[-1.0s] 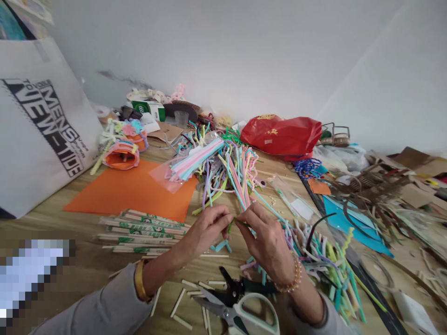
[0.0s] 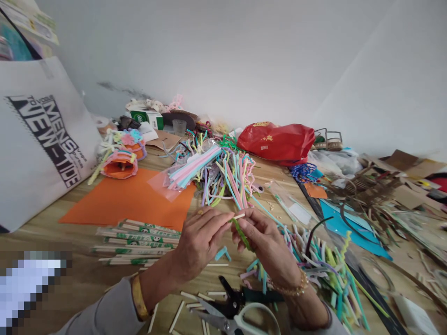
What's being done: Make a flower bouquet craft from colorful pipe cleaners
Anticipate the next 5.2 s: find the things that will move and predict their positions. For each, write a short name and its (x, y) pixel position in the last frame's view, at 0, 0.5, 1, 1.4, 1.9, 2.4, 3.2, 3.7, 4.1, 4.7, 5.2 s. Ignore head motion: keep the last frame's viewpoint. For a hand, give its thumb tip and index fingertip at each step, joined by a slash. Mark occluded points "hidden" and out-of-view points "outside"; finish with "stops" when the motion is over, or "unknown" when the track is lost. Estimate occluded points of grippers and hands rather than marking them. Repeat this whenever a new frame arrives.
green pipe cleaner: (240, 232) (242, 239) (232, 230) (229, 237) (225, 244) (232, 220) (227, 230) (227, 231) (229, 231) (221, 235) (219, 236)
short wooden stick: (239, 216) (240, 219) (242, 223) (242, 225) (239, 244) (236, 218) (240, 224) (240, 226) (239, 225) (233, 229) (235, 231)
left hand: (229, 224)/(236, 217) (230, 228)/(235, 225) (234, 226)/(233, 237) (240, 225)/(234, 244) (237, 240)/(226, 254) (228, 224)/(226, 232) (234, 220)/(228, 240) (235, 221)/(229, 239) (236, 223)/(232, 239) (236, 224)/(227, 241) (235, 227)/(228, 239)
right hand: (238, 222)/(236, 224) (238, 228)/(235, 226) (237, 228)/(238, 230) (239, 231)/(238, 235) (241, 236)/(239, 242) (237, 223)/(238, 236) (235, 228)/(236, 236) (237, 229)/(237, 235) (236, 229)/(235, 235) (242, 231)/(233, 236) (239, 231)/(234, 233)

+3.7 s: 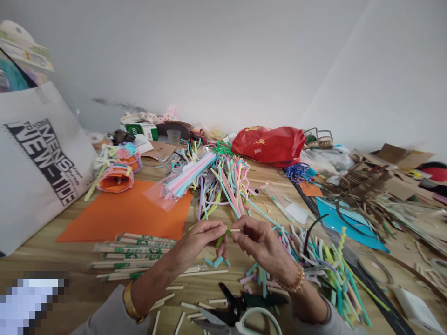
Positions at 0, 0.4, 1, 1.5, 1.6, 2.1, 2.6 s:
green pipe cleaner: (222, 237) (225, 237) (216, 241) (215, 243) (214, 246) (228, 228) (225, 223)
short wooden stick: (235, 231) (234, 230) (228, 235) (230, 236) (230, 240) (230, 228) (227, 221)
left hand: (229, 226)/(225, 244) (231, 228)/(228, 244) (230, 229)/(223, 247) (229, 232)/(223, 245) (229, 236)/(223, 250) (217, 234)/(223, 239) (219, 227)/(224, 228)
right hand: (231, 234)/(233, 240) (231, 235)/(231, 241) (237, 236)/(229, 241) (234, 236)/(230, 239) (233, 239)/(232, 242) (233, 232)/(230, 238) (228, 232)/(226, 228)

